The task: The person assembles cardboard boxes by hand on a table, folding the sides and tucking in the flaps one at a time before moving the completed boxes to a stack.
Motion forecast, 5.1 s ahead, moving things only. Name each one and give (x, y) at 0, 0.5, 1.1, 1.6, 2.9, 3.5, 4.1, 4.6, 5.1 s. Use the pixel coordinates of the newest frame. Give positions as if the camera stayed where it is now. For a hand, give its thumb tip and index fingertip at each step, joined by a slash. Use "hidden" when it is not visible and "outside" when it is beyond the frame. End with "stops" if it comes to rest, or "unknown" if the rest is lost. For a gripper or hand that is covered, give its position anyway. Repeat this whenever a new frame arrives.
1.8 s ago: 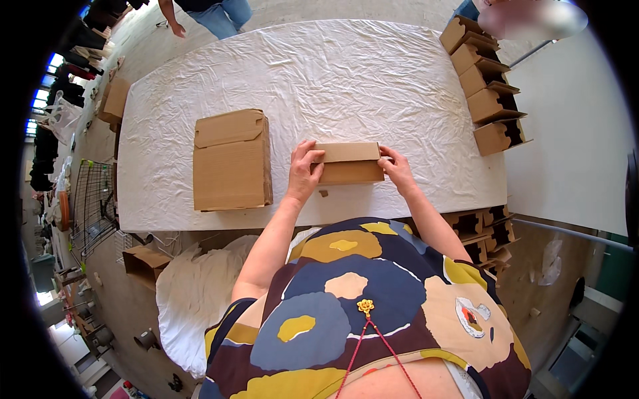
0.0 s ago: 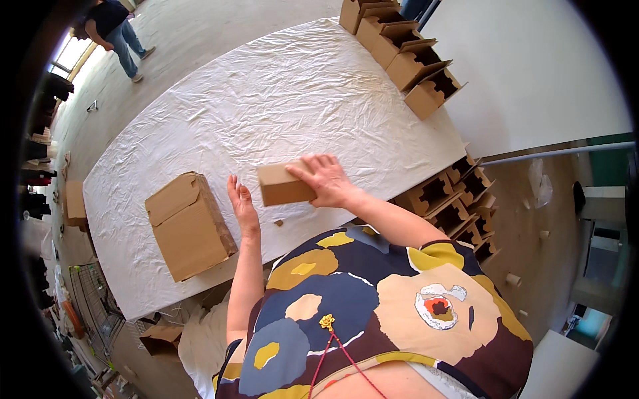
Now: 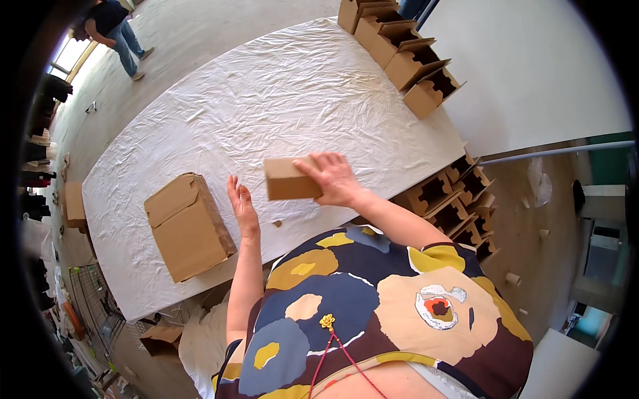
brown cardboard box: (295, 179) (448, 147) (443, 114) stops
brown cardboard box: (185, 227) (185, 227) (185, 227) (185, 227) (210, 229) (251, 206) (281, 196) (291, 173) (295, 173)
left hand: (241, 187)/(230, 176) (267, 205)/(257, 195) (266, 222)/(252, 213) (197, 244)/(186, 241) (189, 243)/(184, 248) (215, 213)/(214, 217) (258, 189)/(257, 162) (277, 179)/(259, 147) (278, 203)/(263, 166)
right hand: (318, 194)/(297, 163) (449, 156)/(472, 140) (444, 103)/(454, 111) (456, 108)/(463, 126) (246, 218)/(242, 209) (300, 186)/(295, 183) (274, 199)/(277, 169) (308, 166)/(309, 152) (313, 148)/(317, 145)

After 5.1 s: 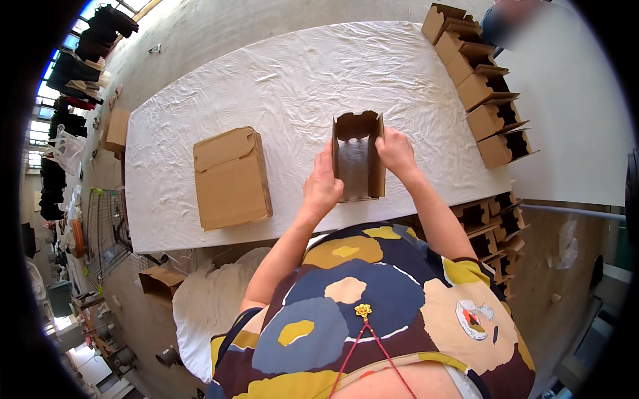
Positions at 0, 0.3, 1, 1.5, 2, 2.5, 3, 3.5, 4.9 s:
brown cardboard box: (358, 157) (347, 157) (342, 153) (344, 154) (341, 152) (334, 157) (334, 161) (335, 157) (326, 163)
left hand: (333, 179)/(329, 141) (323, 177)/(314, 136) (344, 197)/(350, 193) (352, 175)/(354, 170) (358, 198)/(355, 187) (320, 190)/(323, 184) (327, 176)/(323, 175) (319, 172)/(308, 160) (301, 140)/(298, 128)
right hand: (380, 139)/(383, 139) (369, 142)/(372, 141) (364, 140)/(368, 140) (364, 141)/(367, 139) (363, 144)/(372, 123) (375, 146)/(374, 136) (373, 139)/(372, 145) (373, 137)/(374, 142) (351, 173)/(352, 169)

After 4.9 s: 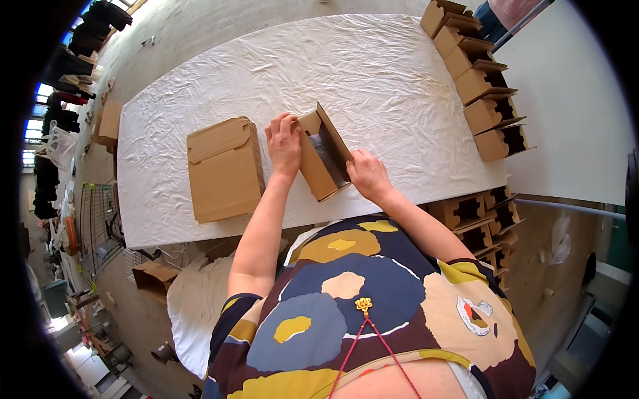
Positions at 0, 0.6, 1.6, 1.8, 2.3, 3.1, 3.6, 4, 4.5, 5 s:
brown cardboard box: (323, 153) (317, 151) (327, 140) (329, 140) (331, 143) stops
left hand: (297, 129)/(295, 117) (306, 157)/(305, 140) (333, 170)/(329, 151) (330, 164)/(308, 131) (313, 154)/(306, 128) (315, 141)/(310, 121) (308, 160)/(311, 150) (315, 175)/(310, 159) (311, 163)/(300, 139) (310, 152)/(291, 133)
right hand: (348, 162)/(350, 158) (349, 162)/(348, 156) (353, 155)/(356, 151) (354, 155)/(356, 150) (328, 176)/(345, 149) (369, 152)/(372, 147) (369, 152)/(371, 147) (368, 150)/(372, 143) (367, 143)/(374, 134) (368, 119)/(370, 103)

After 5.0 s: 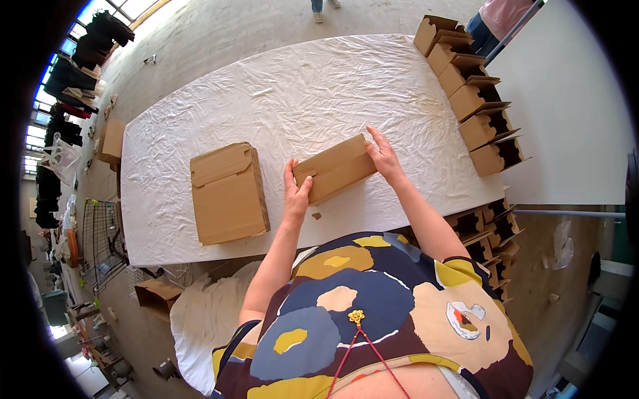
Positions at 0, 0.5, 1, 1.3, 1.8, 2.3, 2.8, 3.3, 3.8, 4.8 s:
brown cardboard box: (334, 170) (327, 178) (327, 175) (329, 181) (324, 181) stops
left hand: (310, 177)/(292, 159) (302, 161)/(295, 145) (302, 158)/(295, 142) (314, 151)/(311, 130) (331, 200)/(333, 189) (325, 206)/(328, 196) (328, 209)/(330, 196) (334, 211)/(331, 194) (334, 202)/(327, 196) (336, 199)/(333, 192)
right hand: (365, 143)/(367, 127) (351, 162)/(355, 160) (351, 161)/(355, 159) (351, 175)/(354, 168) (349, 179)/(350, 166) (342, 199)/(337, 197) (343, 202)/(338, 202) (344, 203)/(335, 202) (352, 208)/(349, 203) (354, 206)/(349, 199)

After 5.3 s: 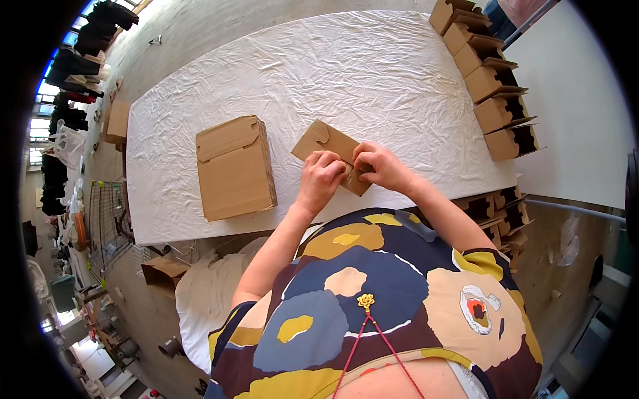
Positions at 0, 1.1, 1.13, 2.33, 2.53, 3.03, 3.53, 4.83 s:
brown cardboard box: (332, 156) (339, 171) (340, 172) (338, 156) stops
left hand: (344, 175)/(342, 167) (304, 143)/(310, 140) (303, 145)/(310, 142) (307, 159)/(295, 140) (303, 162)/(295, 143) (320, 163)/(312, 150) (318, 163)/(316, 149) (317, 159)/(294, 143)
right hand: (362, 177)/(358, 169) (386, 155)/(388, 160) (385, 158)/(386, 166) (371, 155)/(374, 141) (373, 151)/(374, 140) (368, 151)/(372, 139) (371, 149)/(374, 138) (368, 161)/(376, 146)

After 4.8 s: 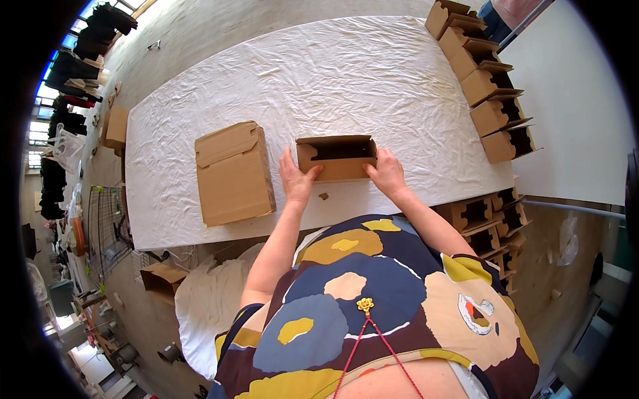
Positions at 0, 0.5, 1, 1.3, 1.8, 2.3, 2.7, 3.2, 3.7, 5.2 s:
brown cardboard box: (336, 159) (335, 156) (327, 146) (327, 143) (327, 143) (328, 145) (345, 146) (345, 144) (336, 155) (338, 157)
left hand: (315, 164)/(292, 149) (311, 159)/(297, 143) (314, 154)/(316, 145) (333, 186)/(343, 173) (340, 177)/(335, 159) (336, 172)/(302, 143) (327, 166)/(321, 135) (320, 160)/(309, 152) (311, 157)/(303, 144) (319, 173)/(310, 156)
right hand: (366, 166)/(373, 151) (362, 169)/(371, 151) (362, 164)/(372, 159) (355, 156)/(359, 155) (358, 154)/(359, 158) (356, 157)/(355, 145) (341, 187)/(352, 163) (379, 134)/(381, 113) (370, 162)/(371, 157) (367, 157)/(374, 144)

